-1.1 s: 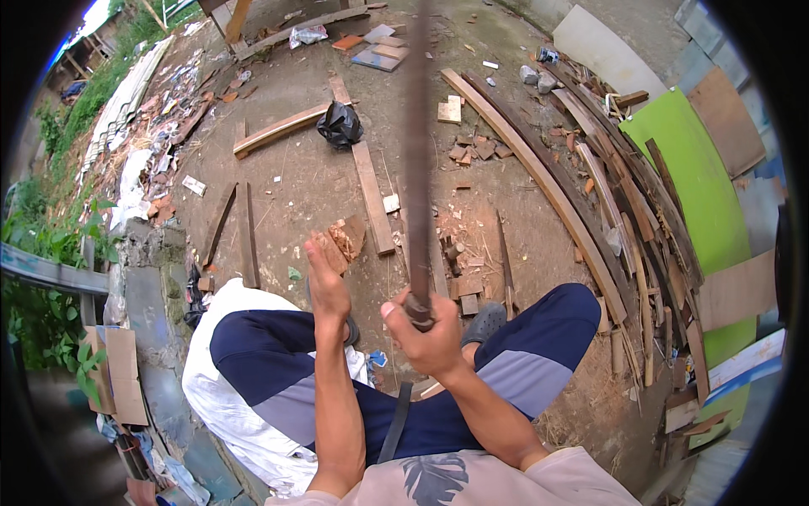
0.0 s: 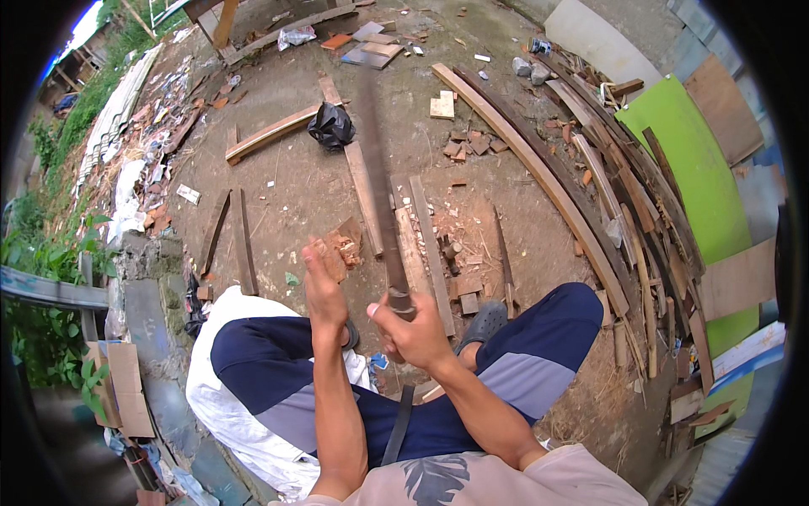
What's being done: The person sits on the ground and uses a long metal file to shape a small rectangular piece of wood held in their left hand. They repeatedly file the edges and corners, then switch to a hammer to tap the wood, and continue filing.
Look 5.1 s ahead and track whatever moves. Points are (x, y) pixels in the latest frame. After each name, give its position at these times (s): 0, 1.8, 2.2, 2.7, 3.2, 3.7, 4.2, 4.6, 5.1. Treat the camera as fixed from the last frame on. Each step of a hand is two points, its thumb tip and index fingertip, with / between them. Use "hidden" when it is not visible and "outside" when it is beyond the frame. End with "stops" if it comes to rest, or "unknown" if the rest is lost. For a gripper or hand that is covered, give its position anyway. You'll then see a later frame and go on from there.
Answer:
machete with wooden handle: (386, 221) (393, 241) (373, 270) (335, 262) (347, 243) (333, 271) (363, 279) (407, 274) (426, 284)
reddish wooden beam with notched end: (338, 250) (335, 258) (336, 251) (333, 252) (322, 255) (330, 253) (343, 274) (320, 276) (375, 293)
left hand: (302, 249)/(320, 234) (300, 260)/(326, 244) (302, 253)/(326, 238) (298, 254)/(330, 239) (276, 263)/(307, 246) (290, 258)/(325, 247) (318, 286)/(323, 270) (273, 299)/(283, 282) (373, 330)/(352, 314)
right hand: (368, 309)/(380, 319) (366, 329)/(374, 334) (363, 320)/(371, 322) (360, 322)/(368, 327) (356, 321)/(362, 326) (354, 326)/(360, 327) (381, 347)/(395, 357) (400, 324)/(408, 332) (404, 339)/(408, 340)

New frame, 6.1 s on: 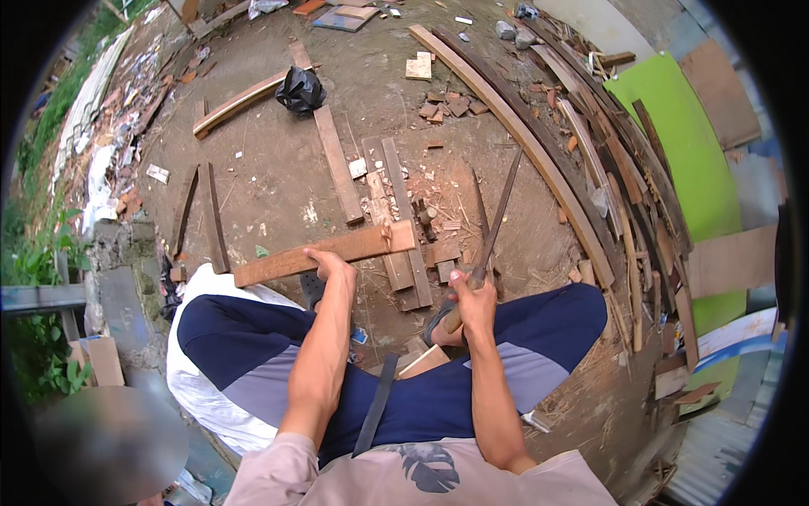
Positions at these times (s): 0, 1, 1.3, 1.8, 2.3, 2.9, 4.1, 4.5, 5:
machete with wooden handle: (489, 243) (409, 215) (411, 204) (425, 194) (406, 223) (423, 217) (420, 239) (428, 258) (474, 277)
reddish wooden beam with notched end: (324, 253) (335, 233) (336, 230) stops
left hand: (303, 247)/(327, 261) (385, 242)/(366, 213) (382, 243)/(365, 217) (381, 244)/(365, 218) (380, 243)/(365, 218) (377, 243)/(362, 217) (378, 238)/(361, 214) (383, 234)/(365, 204) (426, 251)/(418, 232)
right hand: (454, 275)/(457, 274) (409, 251)/(417, 255) (408, 239)/(412, 243) (408, 236)/(412, 241) (411, 252)/(415, 257) (409, 251)/(412, 254) (416, 261)/(423, 263) (438, 294)/(452, 295) (473, 312)/(483, 326)

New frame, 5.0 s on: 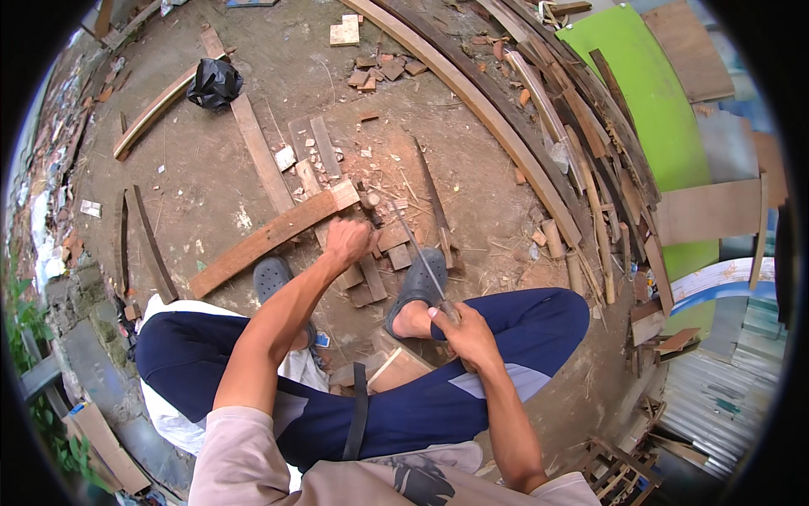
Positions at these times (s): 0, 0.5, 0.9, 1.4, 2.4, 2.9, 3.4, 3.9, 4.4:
machete with wooden handle: (427, 268) (437, 255) (436, 242) (426, 240) (410, 228) (404, 232) (396, 228) (389, 237) (424, 184)
reddish wooden beam with notched end: (273, 234) (273, 234) (273, 234) (269, 240) (217, 269) (193, 253) (189, 250) (202, 263) (231, 263)
left hand: (371, 238)/(358, 218) (353, 227)/(335, 197) (364, 239)/(348, 206) (263, 230)/(271, 236) (220, 251)/(226, 255) (197, 247)/(198, 231) (166, 239)/(169, 232) (167, 249)/(181, 263) (158, 279)/(181, 267)
right hand: (432, 310)/(446, 318) (434, 292)/(441, 309) (431, 287)/(437, 298) (422, 286)/(431, 292) (401, 271)/(409, 282) (394, 274)/(401, 284) (388, 272)/(398, 275) (383, 279)/(407, 263) (384, 256)/(400, 243)

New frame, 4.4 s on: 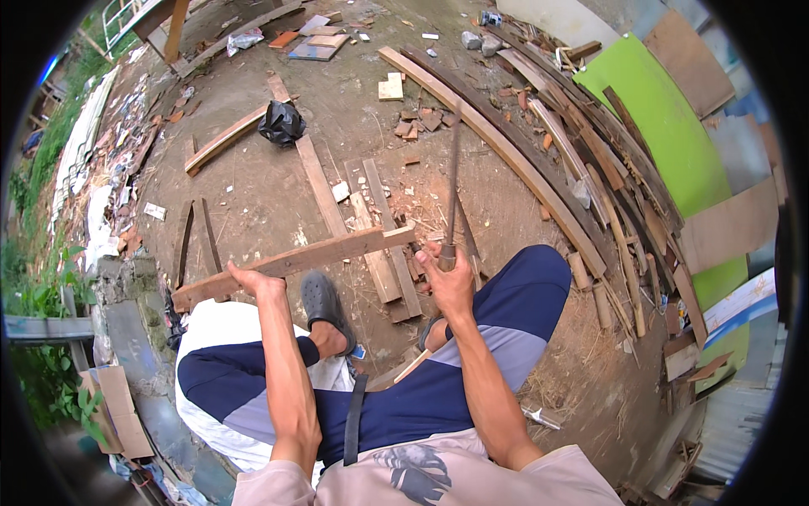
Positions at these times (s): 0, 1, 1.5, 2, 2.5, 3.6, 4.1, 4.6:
machete with wooden handle: (451, 202) (474, 148) (471, 162) (437, 199) (433, 275) (391, 298) (454, 284) (388, 313)
reddish wooden beam with notched end: (291, 262) (339, 258) (321, 264) (254, 292) (263, 294) (257, 294) stops
left hand: (226, 260)/(245, 262) (289, 279)/(311, 274) (264, 285)/(288, 271) (191, 320)/(212, 293) (197, 322)/(216, 291) stops
right hand: (418, 256)/(433, 252) (423, 209)/(442, 200) (420, 215)/(438, 205) (420, 251)/(427, 265) (398, 327)/(401, 334) (391, 340)/(395, 342) (412, 333)/(412, 335) (380, 356)/(381, 358)

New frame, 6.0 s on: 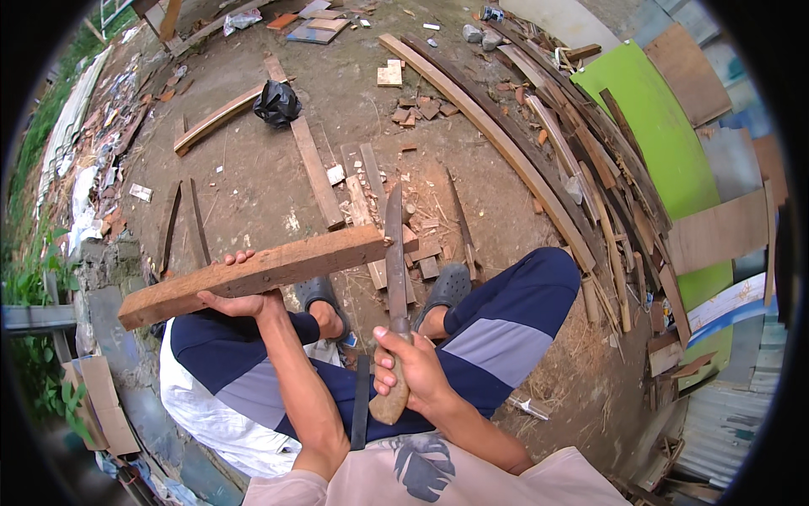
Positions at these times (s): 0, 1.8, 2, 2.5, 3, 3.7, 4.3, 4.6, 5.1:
machete with wooden handle: (397, 297) (484, 219) (439, 264) (425, 278) (484, 263) (476, 273) (475, 267) (477, 271) (468, 270)
reddish wooden beam with notched end: (263, 271) (291, 270) (290, 262) (278, 265) stops
left hand: (196, 300)/(215, 264) (216, 276)/(241, 255) (223, 274)/(236, 249) stops
right hand: (383, 328)/(381, 343) (437, 275)/(447, 277) (418, 325)/(417, 333) (406, 325)/(410, 329) (423, 317)/(425, 321) (421, 322)/(420, 327) (418, 319)/(420, 325) (422, 318)/(421, 322) (417, 324)/(418, 325)

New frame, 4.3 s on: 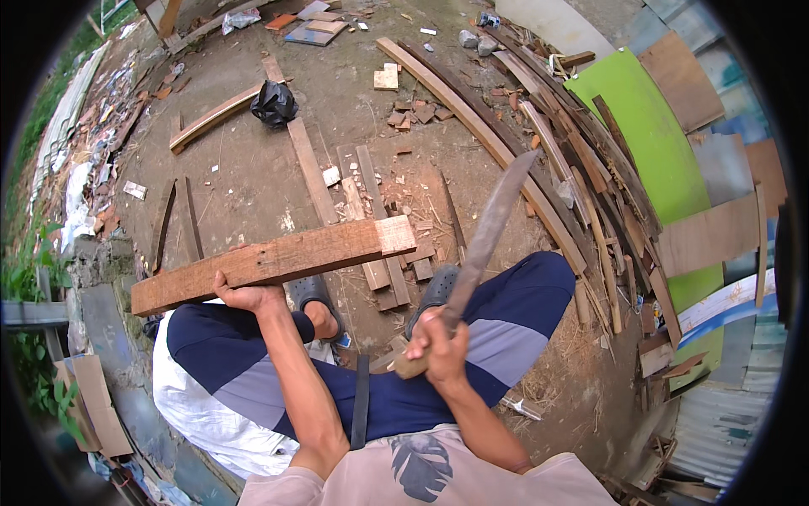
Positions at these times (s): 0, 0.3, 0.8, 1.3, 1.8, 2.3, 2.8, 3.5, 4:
machete with wooden handle: (471, 268) (474, 272) (465, 271) (434, 281) (408, 288) (433, 270) (403, 269) (414, 230) (375, 247)
reddish wooden beam with notched end: (274, 262) (275, 260) (272, 264) (271, 264) (272, 263) (275, 264) (273, 265) (231, 247) (268, 236)
left hand: (218, 274)/(231, 248) (218, 274)/(231, 246) (217, 276)/(229, 250) (213, 275)/(225, 247) (213, 279)/(220, 252) (209, 283)/(216, 253) (210, 281)/(219, 252) (235, 231)/(235, 224) (298, 220)/(278, 215)
right hand: (416, 319)/(417, 325) (419, 318)/(418, 322) (414, 323)/(415, 325) (401, 332)/(402, 335) (395, 339)/(396, 340) (415, 330)/(415, 339) (399, 329)/(402, 335) (407, 258)/(419, 255) (382, 276)/(391, 277)

